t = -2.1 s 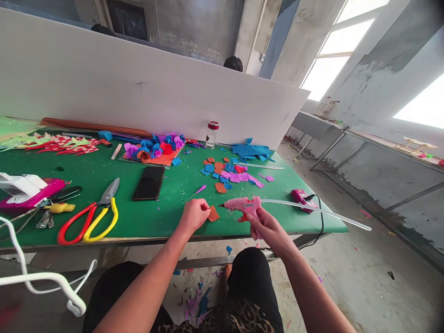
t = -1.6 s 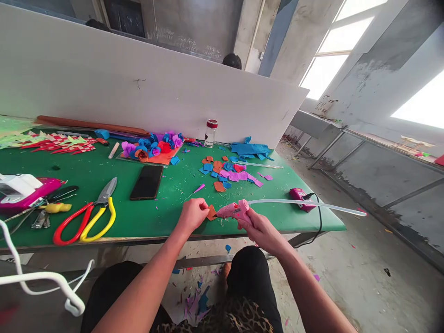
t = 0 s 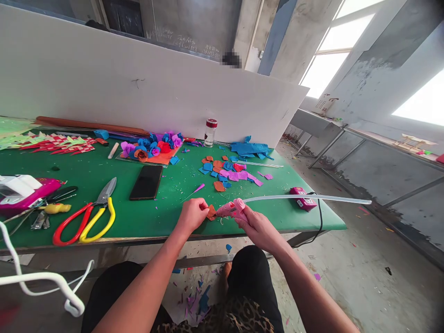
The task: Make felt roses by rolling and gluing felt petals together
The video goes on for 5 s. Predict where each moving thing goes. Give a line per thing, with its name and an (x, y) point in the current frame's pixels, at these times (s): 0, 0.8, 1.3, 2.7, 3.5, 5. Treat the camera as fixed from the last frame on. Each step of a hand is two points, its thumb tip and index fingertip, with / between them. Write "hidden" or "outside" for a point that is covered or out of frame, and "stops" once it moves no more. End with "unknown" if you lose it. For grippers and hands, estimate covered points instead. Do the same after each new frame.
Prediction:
pink hot glue gun: (234, 208) (236, 207) (247, 204) (256, 203) stops
brown felt petal: (211, 212) (212, 212) (212, 213) (214, 192) (207, 156) (210, 154)
purple rolled felt bud: (199, 188) (199, 188) (199, 188) (201, 186) (194, 150) (200, 156)
left hand: (206, 210)/(207, 214) (205, 210)/(207, 214) (205, 210)/(207, 213) (200, 190)/(199, 189) (195, 158)/(191, 161) (206, 166)/(203, 168)
right hand: (238, 218)/(234, 212) (240, 216)/(235, 210) (246, 208)/(246, 213) (220, 192)/(219, 195) (211, 156)/(210, 160) (213, 156)/(212, 161)

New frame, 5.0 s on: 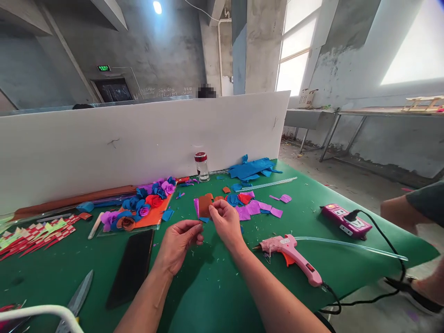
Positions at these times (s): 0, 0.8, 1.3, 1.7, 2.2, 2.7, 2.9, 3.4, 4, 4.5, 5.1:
right hand: (210, 206)/(211, 212) (208, 209)/(210, 214) (208, 208)/(209, 214) (209, 208)/(211, 212) (208, 208)/(210, 214) (209, 208)/(210, 213) (209, 207)/(211, 213) (208, 208)/(210, 214) (203, 214)/(205, 213) (203, 213)/(207, 212) (201, 217)/(205, 207)

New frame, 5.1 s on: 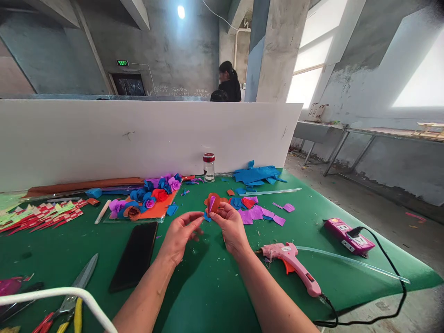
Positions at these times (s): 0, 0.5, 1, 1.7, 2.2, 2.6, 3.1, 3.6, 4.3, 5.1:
brown felt petal: (214, 203) (204, 209) (204, 209) (203, 208) (202, 209) (201, 209) (197, 209) (195, 209) (196, 209) (192, 208)
purple rolled felt bud: (211, 203) (200, 210) (200, 209) (199, 207) (197, 208) (198, 208) (194, 208) (193, 209) (194, 208) hidden
left hand: (206, 218)/(205, 215) (200, 214)/(201, 213) (201, 216)/(203, 213) (202, 217)/(203, 216) (202, 217)/(201, 217) (204, 218)/(202, 217) (200, 217)/(199, 217) (201, 218)/(198, 218) (201, 218)/(201, 218) (200, 217)/(196, 221)
right hand: (209, 213)/(212, 205) (201, 221)/(200, 210) (201, 219)/(201, 210) (201, 220)/(206, 211) (200, 218)/(204, 218) (201, 217)/(204, 221) (202, 223)/(201, 220) (197, 228)/(198, 228) stops

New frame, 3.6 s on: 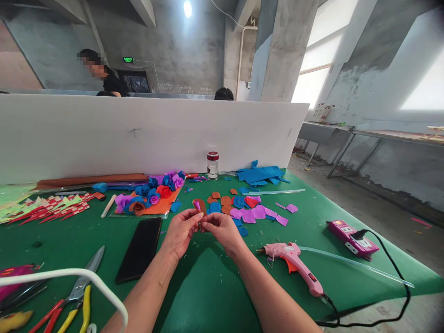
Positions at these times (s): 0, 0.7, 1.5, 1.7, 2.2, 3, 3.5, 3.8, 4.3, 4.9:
brown felt petal: (199, 205) (200, 206) (197, 204) (195, 205) (198, 202) (201, 212) (210, 212) (211, 214) (210, 216) (210, 220)
left hand: (205, 215)/(202, 215) (205, 214)/(205, 215) (204, 213)/(200, 217) (204, 213)/(199, 218) (204, 213)/(206, 213) (207, 219)/(199, 222) (206, 218)/(210, 216) (204, 217)/(210, 216) (203, 218)/(210, 218) (203, 221)/(209, 223)
right hand: (201, 224)/(202, 224) (200, 223)/(202, 223) (198, 224)/(200, 222) (198, 222)/(199, 225) (202, 218)/(202, 222) (216, 206)/(214, 205) (229, 197)/(219, 206) (220, 207)/(215, 210) (216, 212)/(215, 216) (216, 215)/(215, 217)

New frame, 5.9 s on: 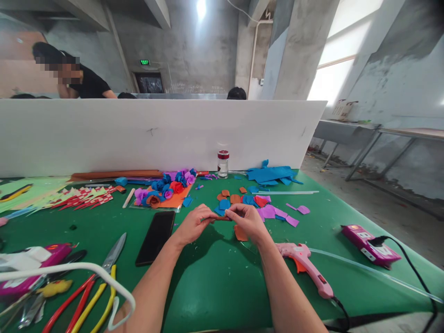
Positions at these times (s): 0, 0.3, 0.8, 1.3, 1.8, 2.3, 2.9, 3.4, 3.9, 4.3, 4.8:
brown felt petal: (222, 218) (222, 217) (216, 206) (219, 208) (205, 196) (199, 196) (205, 203) (206, 200) (208, 206) (214, 207) (216, 220)
brown felt petal: (240, 233) (240, 233) (240, 233) (240, 233) (240, 233) (240, 233) (240, 233) (240, 233) (240, 233) (241, 232) (227, 250)
left hand: (216, 219)/(222, 221) (216, 219)/(222, 220) (211, 209)/(215, 209) (214, 211)/(218, 210) (209, 206)/(207, 205) (206, 205)/(203, 205) (211, 211)/(206, 214) (211, 211)/(204, 212) (220, 214)/(215, 211) (221, 216)/(219, 213) (231, 240)/(227, 241)
right hand: (225, 211)/(227, 218) (226, 209)/(227, 216) (229, 201)/(228, 213) (228, 210)/(227, 215) (227, 206)/(223, 206) (219, 209)/(220, 214) (218, 209)/(218, 214) (219, 208)/(220, 213) (241, 206)/(242, 212) (245, 227)/(242, 226) (228, 245)/(226, 231)

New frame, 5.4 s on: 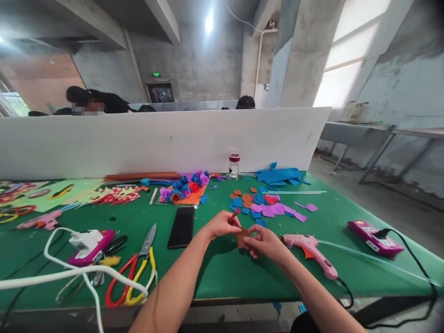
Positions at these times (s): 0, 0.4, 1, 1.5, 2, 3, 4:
pink hot glue gun: (310, 249) (310, 249) (319, 238) (296, 239) (280, 239) (267, 236) (263, 236)
right hand: (246, 240)/(251, 237) (341, 243)/(335, 248) (322, 243)/(324, 250) (304, 249)/(290, 242) (278, 247)/(280, 253) (271, 247)/(268, 249) (268, 247)/(266, 246)

